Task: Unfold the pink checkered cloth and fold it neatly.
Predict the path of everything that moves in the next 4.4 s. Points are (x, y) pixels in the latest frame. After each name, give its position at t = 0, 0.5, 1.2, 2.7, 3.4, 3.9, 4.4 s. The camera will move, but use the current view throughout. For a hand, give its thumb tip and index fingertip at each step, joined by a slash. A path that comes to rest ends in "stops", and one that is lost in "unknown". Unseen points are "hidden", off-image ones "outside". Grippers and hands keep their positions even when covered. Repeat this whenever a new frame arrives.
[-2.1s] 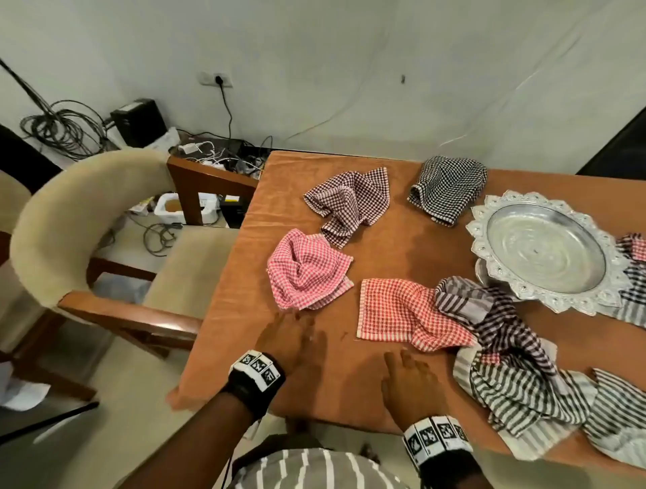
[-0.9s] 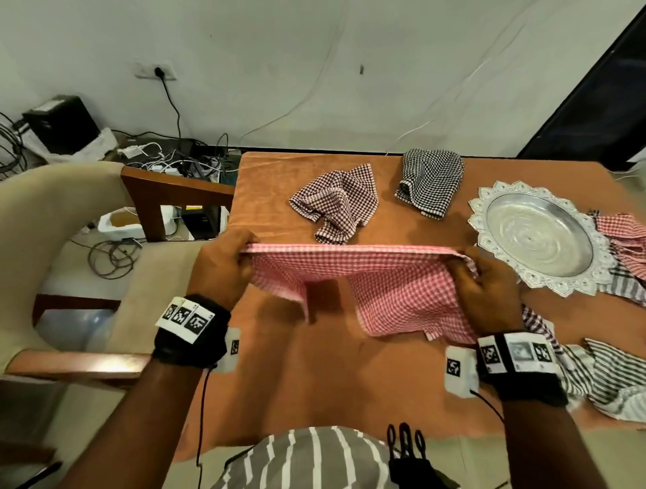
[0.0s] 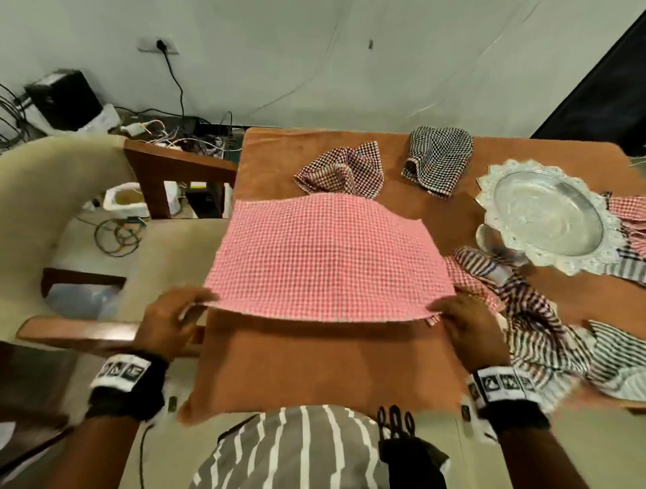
pink checkered cloth: (329, 260) (328, 326) stops
red checkered cloth: (469, 285) (469, 285) (495, 282) (488, 282) stops
left hand: (204, 315)/(212, 299) (221, 391)/(227, 373) (303, 346)/(288, 296) (302, 386)/(273, 346) (268, 345)/(248, 312) (263, 284)/(249, 256) (276, 297)/(271, 269)
right hand: (443, 321)/(430, 313) (445, 388)/(433, 377) (464, 303)/(481, 307) (401, 378)/(411, 339) (409, 345)/(425, 317) (344, 291)/(348, 266) (338, 322)/(342, 290)

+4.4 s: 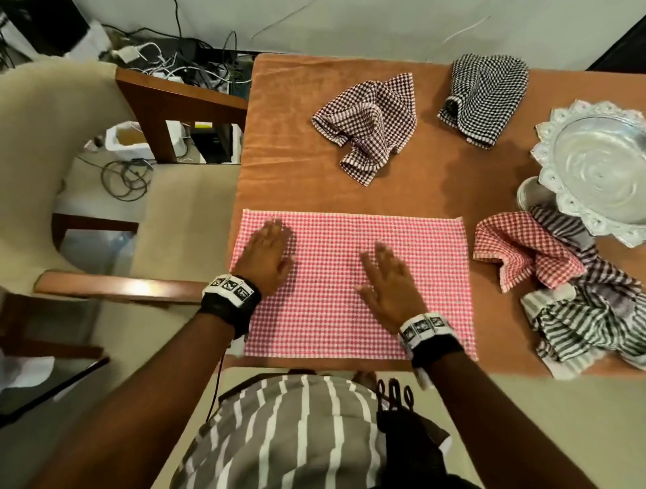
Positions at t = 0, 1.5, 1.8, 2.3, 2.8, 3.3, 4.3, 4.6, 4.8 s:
pink checkered cloth: (348, 285) (353, 285) (356, 287) (365, 291) (359, 278) (358, 284) stops
left hand: (295, 256)/(288, 225) (228, 352)/(240, 338) (229, 351)/(245, 344) (239, 281)/(234, 285) (246, 240)/(238, 240) (242, 298)/(231, 305) (285, 306)/(272, 272) (280, 302)/(252, 270) (257, 294)/(244, 271)
right hand: (359, 283)/(365, 250) (478, 354)/(469, 344) (492, 358)/(480, 337) (509, 302)/(526, 291) (486, 252)/(495, 253) (472, 314)/(483, 303) (425, 299)/(429, 270) (448, 302)/(459, 274) (448, 301)/(461, 271)

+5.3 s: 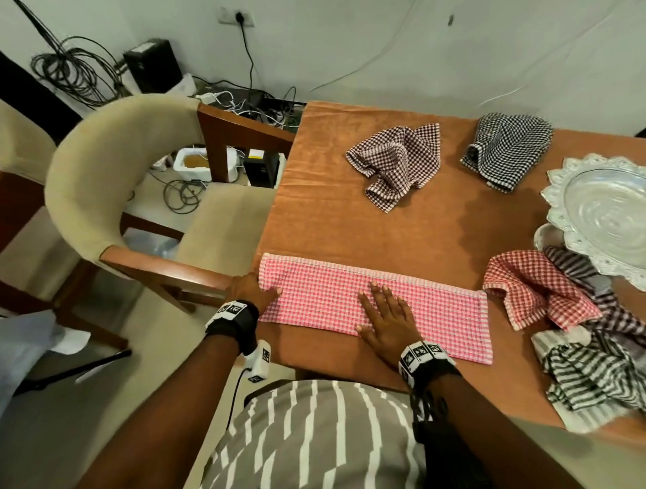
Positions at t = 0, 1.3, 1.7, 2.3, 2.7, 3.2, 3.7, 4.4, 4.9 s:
pink checkered cloth: (368, 305) (429, 316) (429, 316) (433, 315) (384, 312) (403, 316) (403, 312) (402, 317) (404, 317)
left hand: (281, 288)/(265, 280) (382, 330)/(389, 283) (383, 330)/(388, 280) (384, 298)/(372, 302) (349, 293)/(343, 292) (384, 335)/(393, 285) (378, 337)/(388, 288) (378, 342)/(389, 288) (389, 353)/(403, 299)
right hand: (362, 325)/(363, 292) (425, 317)/(441, 285) (457, 323)/(477, 299) (405, 322)/(420, 296) (356, 288)/(353, 285) (428, 322)/(449, 303) (380, 321)/(394, 296) (431, 323)/(443, 318) (415, 324)/(435, 293)

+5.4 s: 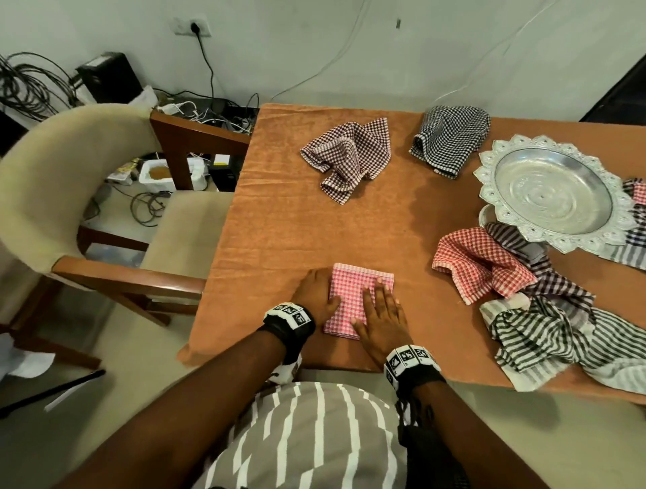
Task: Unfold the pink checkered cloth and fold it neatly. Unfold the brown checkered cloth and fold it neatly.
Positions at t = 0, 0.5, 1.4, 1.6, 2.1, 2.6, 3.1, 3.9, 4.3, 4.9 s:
pink checkered cloth: (358, 300) (321, 276) (281, 120) stops
brown checkered cloth: (347, 156) (347, 156) (347, 156) (347, 156) (347, 156) (348, 149) (337, 211) (373, 233) (360, 228) (353, 299)
left hand: (342, 298)/(335, 274) (301, 271)/(300, 264) (259, 221)/(266, 185) (263, 225)/(267, 188) (263, 225)/(269, 190) (263, 223)/(267, 187) (316, 245)/(327, 209) (237, 192)/(243, 183) (219, 231)/(227, 230) (263, 327)/(261, 320)
right hand: (354, 319)/(367, 287) (334, 277)/(333, 268) (286, 124)/(299, 115) (261, 152)/(264, 137) (262, 145)/(265, 131) (321, 159)/(336, 142) (328, 263)/(333, 255) (479, 214)/(472, 198) (478, 274)/(467, 244) (465, 368)/(445, 337)

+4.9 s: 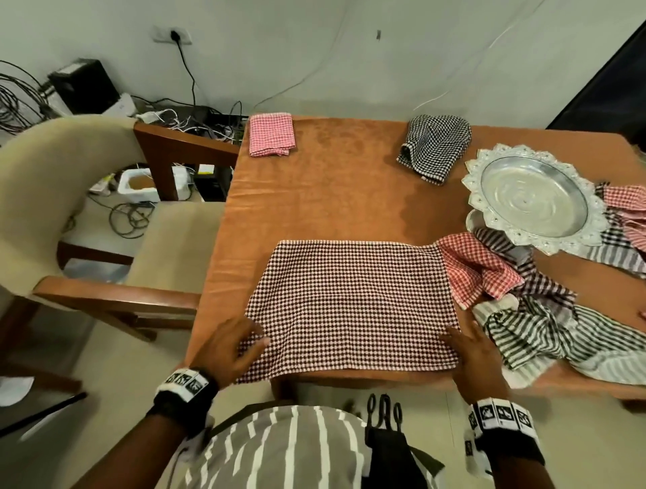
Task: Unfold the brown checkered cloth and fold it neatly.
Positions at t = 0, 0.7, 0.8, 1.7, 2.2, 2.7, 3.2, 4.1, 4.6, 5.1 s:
brown checkered cloth: (351, 308) (347, 303) (347, 302) (317, 297) (317, 297) (317, 297) (317, 293) (313, 289) (325, 319) (325, 300)
left hand: (266, 340)/(262, 334) (281, 258)/(290, 262) (271, 255)/(273, 255) (264, 319)/(254, 285) (277, 362)/(283, 325) (281, 358)/(280, 344) (283, 332)/(278, 323) (206, 334)/(222, 319) (229, 329)/(231, 330) (226, 266)/(223, 270)
right hand: (463, 369)/(442, 340) (345, 321)/(353, 291) (346, 321)/(353, 290) (380, 304)/(397, 279) (365, 365)/(370, 323) (366, 365)/(373, 323) (320, 364)/(320, 335) (425, 360)/(423, 348) (459, 364)/(460, 357) (433, 280)/(436, 283)

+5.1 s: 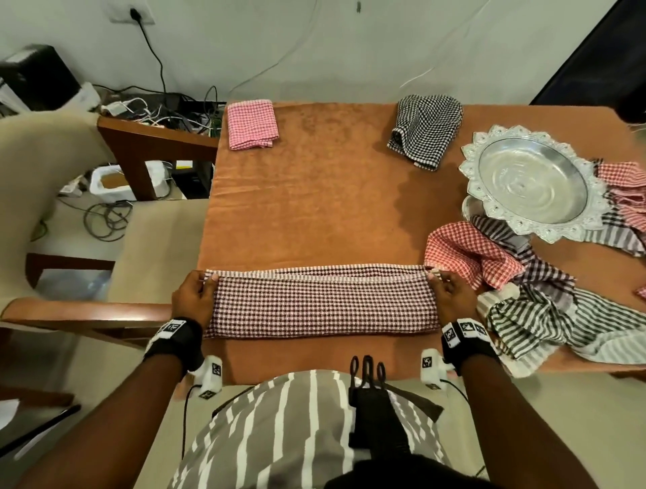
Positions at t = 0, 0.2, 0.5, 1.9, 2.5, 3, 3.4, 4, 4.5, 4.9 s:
brown checkered cloth: (323, 302) (321, 294) (323, 295) (319, 316) (319, 316) (319, 316) (319, 316) (319, 316) (320, 317) (352, 312)
left hand: (214, 274)/(211, 279) (214, 263)/(210, 268) (214, 281)/(204, 284) (268, 329)/(258, 293) (318, 329)/(312, 290) (257, 322)/(243, 287) (242, 323)/(224, 290) (224, 316)/(207, 293) (218, 317)/(198, 309) (307, 308)/(309, 272)
right hand: (434, 274)/(436, 277) (431, 260)/(431, 266) (432, 278)/(436, 279) (364, 319)/(367, 290) (332, 325)/(333, 294) (332, 326)/(333, 295) (293, 340)/(294, 303) (373, 311)/(385, 283) (320, 329)/(323, 294) (305, 301)/(305, 301)

